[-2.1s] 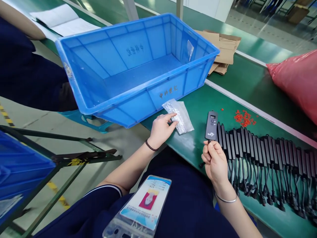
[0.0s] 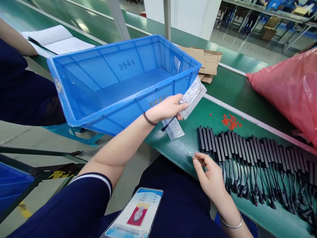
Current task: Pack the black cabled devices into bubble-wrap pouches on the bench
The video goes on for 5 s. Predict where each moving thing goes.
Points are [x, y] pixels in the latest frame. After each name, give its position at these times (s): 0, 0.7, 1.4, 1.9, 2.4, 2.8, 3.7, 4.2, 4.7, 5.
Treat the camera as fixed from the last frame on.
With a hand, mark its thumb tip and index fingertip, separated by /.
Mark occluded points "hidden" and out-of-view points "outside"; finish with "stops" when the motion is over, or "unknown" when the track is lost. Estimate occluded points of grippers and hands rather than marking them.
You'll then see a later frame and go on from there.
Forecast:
bubble-wrap pouch: [192, 97] [187, 101] stops
black cabled device: [201, 139] [200, 139] [194, 136] [188, 140] [193, 151] [193, 154] [192, 152] [188, 148] [167, 134] [206, 141]
left hand: [192, 107]/[188, 105] [197, 136]/[196, 141] [193, 138]/[196, 136] [192, 142]/[193, 133] [195, 164]/[199, 143] [192, 167]/[199, 144] [193, 165]/[197, 143] [189, 160]/[188, 139] [168, 135]/[173, 132] [183, 146]/[186, 136]
right hand: [195, 161]/[194, 155] [206, 156]/[206, 160] [196, 157]/[193, 162] [194, 163]/[194, 167] [201, 150]/[199, 150] [199, 153]/[199, 154] [198, 152]/[198, 152] [197, 147]/[201, 147] [187, 157]/[187, 155] [193, 156]/[189, 161]

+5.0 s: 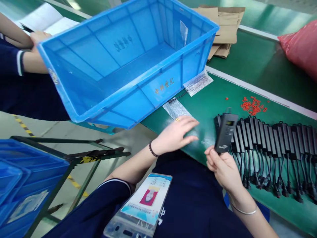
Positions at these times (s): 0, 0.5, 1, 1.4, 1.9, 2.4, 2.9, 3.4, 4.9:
black cabled device: [226, 132] [225, 126] [264, 126] [216, 141] [207, 132] [205, 128] [208, 92] [201, 88] [201, 88]
bubble-wrap pouch: [177, 109] [197, 127] [191, 103] [194, 110] [206, 129] [205, 126] [209, 91] [201, 88] [201, 88]
black cabled device: [217, 126] [217, 126] [217, 126] [217, 126] [217, 126] [217, 126] [217, 126] [225, 130] [218, 146]
left hand: [197, 138]/[200, 126] [186, 134]/[186, 129] [197, 119]/[194, 116] [202, 117]/[200, 114] [214, 148]/[210, 136] [209, 137]/[206, 134] [206, 96]/[199, 102] [209, 105]/[205, 106] [216, 157]/[216, 131]
right hand: [209, 149]/[204, 154] [207, 142]/[212, 142] [247, 153]/[234, 153] [216, 167]/[209, 171] [211, 155]/[205, 160] [212, 157]/[207, 157] [222, 151]/[221, 148] [229, 150]/[229, 153] [221, 145]/[219, 146]

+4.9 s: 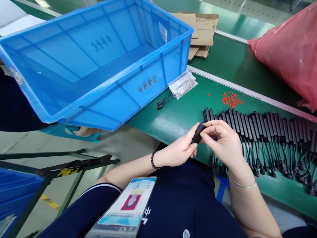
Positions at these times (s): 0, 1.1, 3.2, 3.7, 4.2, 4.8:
black cabled device: [198, 134] [193, 130] hidden hidden hidden [207, 122]
bubble-wrap pouch: hidden hidden hidden hidden outside [222, 87]
left hand: [199, 145]/[198, 123] [192, 141]/[192, 121] unknown

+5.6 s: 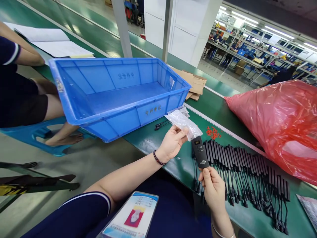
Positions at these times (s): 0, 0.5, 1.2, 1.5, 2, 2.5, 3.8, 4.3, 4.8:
black cabled device: [200, 153] [198, 145] [185, 120] [183, 116] [180, 117] stops
bubble-wrap pouch: [184, 124] [196, 142] [185, 120] [184, 116] [180, 117] stops
black cabled device: [194, 148] [194, 148] [194, 148] [194, 148] [196, 139] [195, 140] [187, 152] [185, 151] [185, 151]
left hand: [188, 129]/[184, 126] [200, 155]/[200, 145] [180, 123]/[180, 121] [179, 121]/[180, 120] [195, 138]/[196, 131] [193, 139]/[194, 132] [186, 159]/[192, 145] [184, 156]/[189, 144] [183, 156]/[188, 144]
right hand: [204, 170]/[199, 176] [201, 165]/[198, 171] [198, 167]/[198, 168] [196, 162]/[196, 165] [195, 157]/[191, 161] [191, 156]/[188, 161] [191, 151]/[191, 151] [189, 149]/[189, 150] [189, 150]/[188, 150]

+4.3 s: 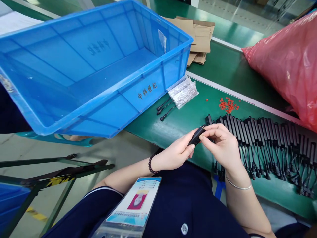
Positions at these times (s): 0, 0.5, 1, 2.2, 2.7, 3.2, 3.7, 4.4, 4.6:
left hand: [197, 145]/[200, 128] [196, 145]/[199, 128] [196, 144]/[199, 127] [196, 145]/[199, 128] [195, 145]/[197, 128] [195, 145]/[196, 128] [194, 145]/[192, 126] [195, 144]/[192, 125] [194, 141]/[191, 123]
right hand: [202, 136]/[202, 136] [202, 136]/[201, 136] [202, 136]/[201, 137] [202, 137]/[200, 138] [201, 135]/[200, 137] [200, 134]/[199, 136] [201, 135]/[200, 138] [201, 132]/[201, 135] [204, 130]/[212, 129]

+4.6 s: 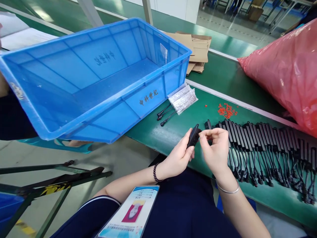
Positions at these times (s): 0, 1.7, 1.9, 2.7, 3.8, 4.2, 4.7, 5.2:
black cabled device: [194, 136] hidden [224, 134] [249, 120] [214, 133] [206, 130] [197, 115] [189, 102]
bubble-wrap pouch: hidden hidden [301, 131] hidden [185, 107] [203, 127] [196, 113] [189, 102]

